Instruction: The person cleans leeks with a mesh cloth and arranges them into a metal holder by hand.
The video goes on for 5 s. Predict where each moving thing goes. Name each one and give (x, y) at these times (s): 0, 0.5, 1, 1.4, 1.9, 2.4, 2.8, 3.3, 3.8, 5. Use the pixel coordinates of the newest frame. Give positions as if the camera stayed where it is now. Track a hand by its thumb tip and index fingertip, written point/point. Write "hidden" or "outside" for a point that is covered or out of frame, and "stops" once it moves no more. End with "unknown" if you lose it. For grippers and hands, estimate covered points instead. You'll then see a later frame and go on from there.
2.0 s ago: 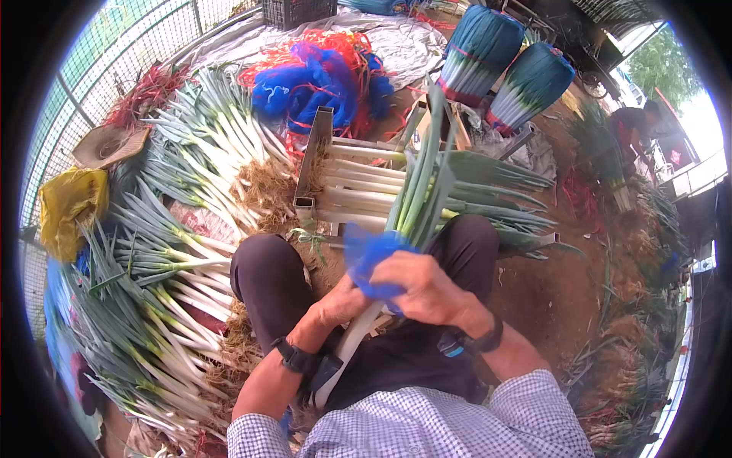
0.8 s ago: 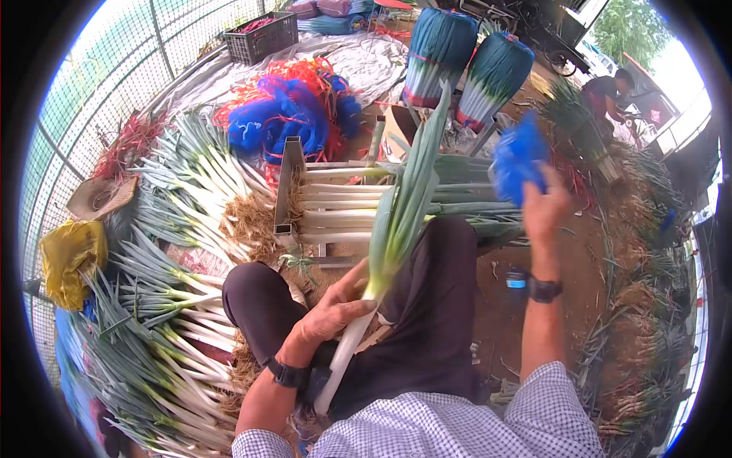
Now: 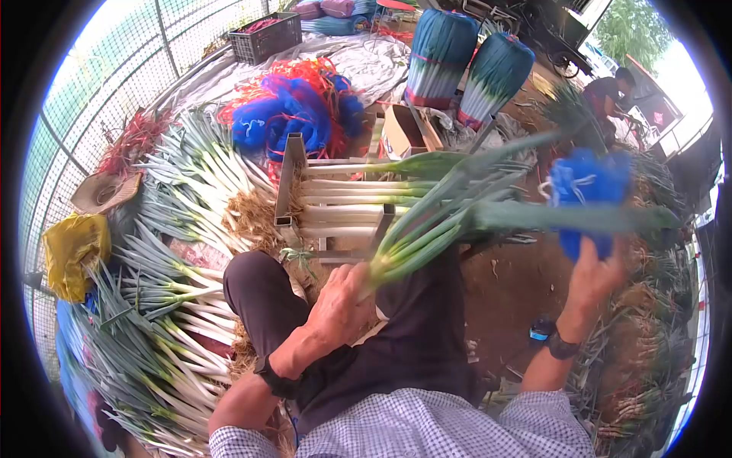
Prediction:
blue mesh cloth: (588, 197) (639, 237) (369, 259) (375, 270) (400, 330) (473, 270) (327, 339) (316, 293) hidden (210, 304)
leek with long green leaves: (377, 273) (376, 274) (405, 253) (406, 260) (376, 279) (282, 170) (210, 223) (157, 251) (235, 266) (452, 197)
left hand: (368, 295)/(373, 267) (370, 297)/(369, 276) (372, 306)/(368, 281) (379, 306)/(378, 291) (370, 298)/(364, 277) (270, 206)/(260, 155) (212, 265)/(189, 218) (167, 283)/(139, 246) (237, 296)/(214, 264) (368, 284)/(360, 276)
right hand: (591, 231)/(601, 214) (635, 260)/(647, 245) (374, 296)/(367, 280) (385, 288)/(380, 276) (436, 325)/(426, 309) (480, 280)/(477, 266) (329, 321)/(320, 321) (323, 295)/(313, 291) (333, 181)/(293, 171) (552, 159)/(519, 127)

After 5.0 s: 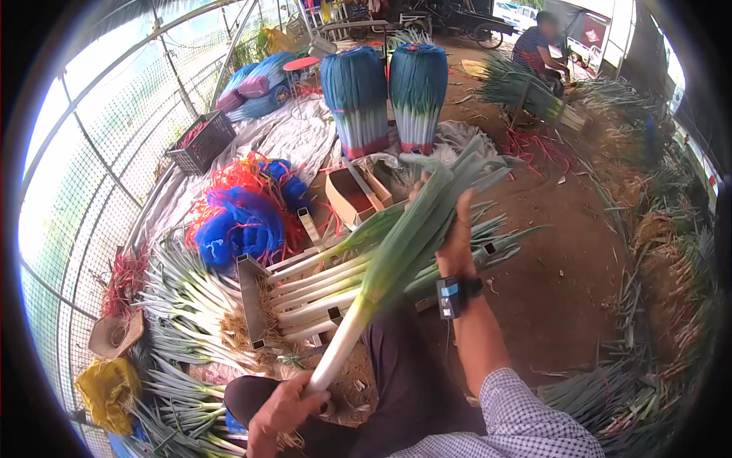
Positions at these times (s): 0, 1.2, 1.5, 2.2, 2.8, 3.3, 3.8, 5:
leek with long green leaves: (369, 298) (352, 249) (348, 254) (352, 246) (354, 243) (349, 246) (345, 251) (341, 250)
left hand: (327, 397)/(323, 387) (311, 291)/(312, 277) (306, 284)/(308, 270) (316, 309)/(316, 301) (316, 291)/(313, 276) (315, 291)/(311, 276) (316, 293)/(312, 278) (320, 285)/(314, 277)
right hand: (476, 190)/(425, 173) (391, 233)/(391, 222) (366, 259)/(355, 248) (355, 253)/(356, 247) (347, 243)/(356, 241) (356, 251)/(353, 246) (352, 260)/(349, 250) (353, 252)/(350, 250)

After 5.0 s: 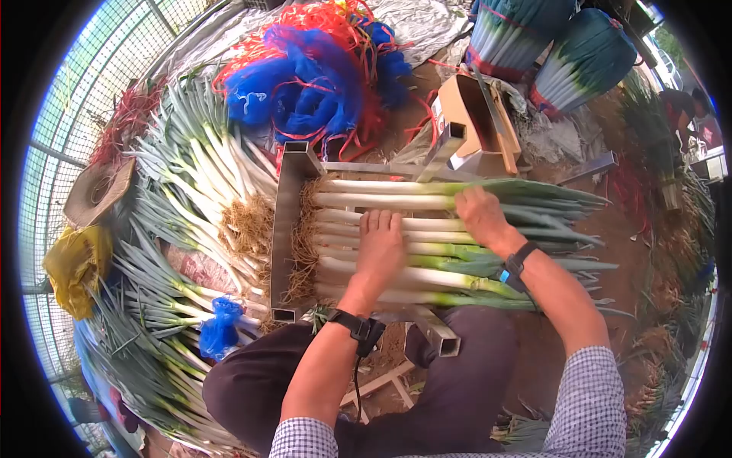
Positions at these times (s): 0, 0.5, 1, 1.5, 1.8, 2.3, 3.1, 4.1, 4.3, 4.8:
blue mesh cloth: (220, 329) (220, 329) (220, 329) (220, 329) (220, 329) (220, 329) (220, 329) (217, 291) (188, 248) (207, 224)
leek with long green leaves: (455, 203) (456, 205) (471, 210) (457, 206) (454, 207) (450, 200) (438, 208) (438, 208) (438, 208) hidden
left hand: (401, 235)/(397, 219) (399, 233)/(396, 214) (394, 235)/(394, 220) (395, 236)/(392, 222) (397, 235)/(391, 216) (391, 230)/(390, 212) (174, 429)/(180, 433) (197, 314)/(195, 302) (151, 283)/(157, 268) (223, 318)/(239, 327)
right hand: (465, 210)/(463, 205) (459, 211)/(465, 204) (515, 217)/(515, 210) (452, 227)/(457, 225) (464, 216)/(467, 211) (460, 205)/(462, 207) (416, 337)/(406, 269) (294, 351)/(279, 335) (298, 352)/(284, 335) (309, 353)/(290, 333)

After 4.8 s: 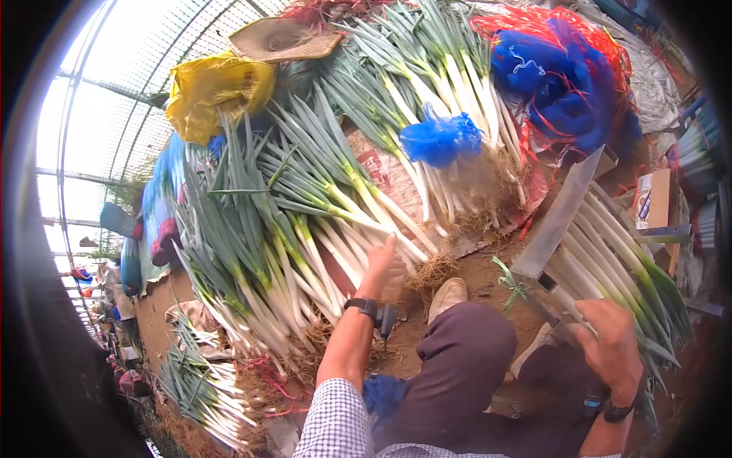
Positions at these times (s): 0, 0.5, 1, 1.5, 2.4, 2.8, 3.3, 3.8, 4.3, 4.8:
leek with long green leaves: hidden hidden hidden hidden (334, 213) (348, 242) (339, 321) (337, 412) outside (510, 375)
left hand: (395, 235)/(400, 253) (384, 289)/(374, 290) (359, 307)/(349, 297) (367, 236)/(368, 239) (383, 270)/(372, 277) (391, 327)/(386, 331) (371, 399)/(368, 408) outside (384, 440)/(405, 414) (422, 443)/(432, 415)
right hand: (575, 332)/(582, 307) (573, 338)/(580, 311) (574, 334)/(579, 307) (572, 329)/(576, 302) (558, 332)/(560, 306) (567, 337)/(573, 310) (566, 349)/(574, 323) (351, 424)/(334, 413) unknown

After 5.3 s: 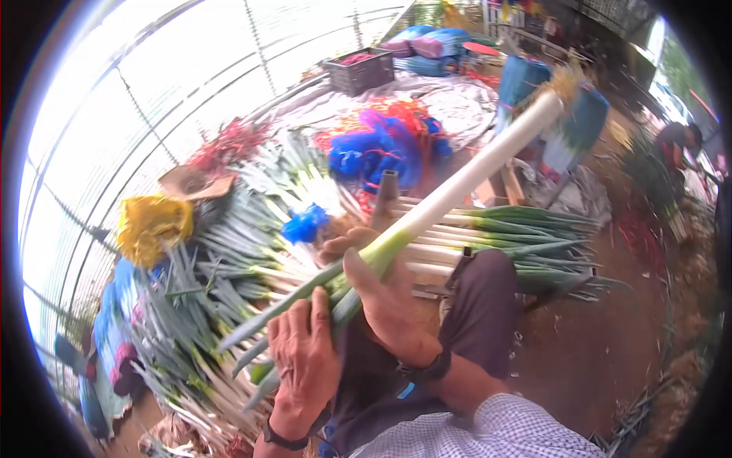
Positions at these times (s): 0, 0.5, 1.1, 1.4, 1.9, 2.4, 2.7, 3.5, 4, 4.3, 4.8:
leek with long green leaves: (387, 245) (648, 106) (521, 191) (511, 197) (496, 219) (473, 215) (466, 223) (467, 222) (466, 226) (465, 224) (473, 226)
left hand: (329, 326)/(318, 290) (405, 300)/(405, 288) (434, 238)/(435, 233) (435, 228)/(435, 223) (436, 231)/(434, 225) (436, 234)/(432, 224) (434, 233)/(432, 225) (433, 235)/(433, 225) (424, 224)/(421, 219) (425, 223)/(417, 220) (428, 233)/(417, 221)
right hand: (344, 257)/(352, 232) (623, 93)/(624, 89) (523, 202)/(520, 185) (512, 207)/(509, 191) (498, 224)/(497, 216) (473, 218)/(473, 213) (465, 228)/(469, 223) (472, 227)/(471, 225) (472, 232)/(472, 230) (470, 227)/(470, 228) (483, 233)/(482, 230)

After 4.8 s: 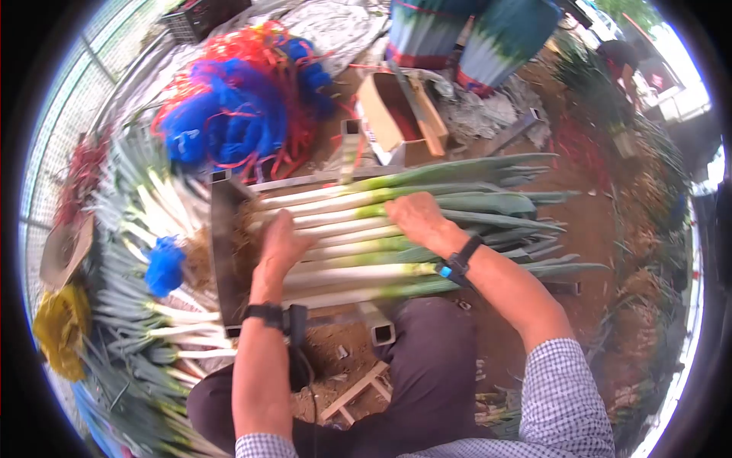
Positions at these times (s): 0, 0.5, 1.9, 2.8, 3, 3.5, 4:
leek with long green leaves: (380, 211) (365, 213) (375, 225) (333, 231) (333, 235) (323, 237) (321, 241)
left hand: (312, 240)/(291, 224) (309, 234)/(292, 226) (307, 255)/(285, 233) (302, 266)/(283, 245) (303, 263)/(285, 244) stops
right hand: (398, 218)/(396, 214) (366, 233)/(371, 224) (360, 219)/(353, 211) (272, 237)/(277, 224) (273, 237)/(273, 230) (257, 243)/(265, 226) (268, 238)/(265, 234)

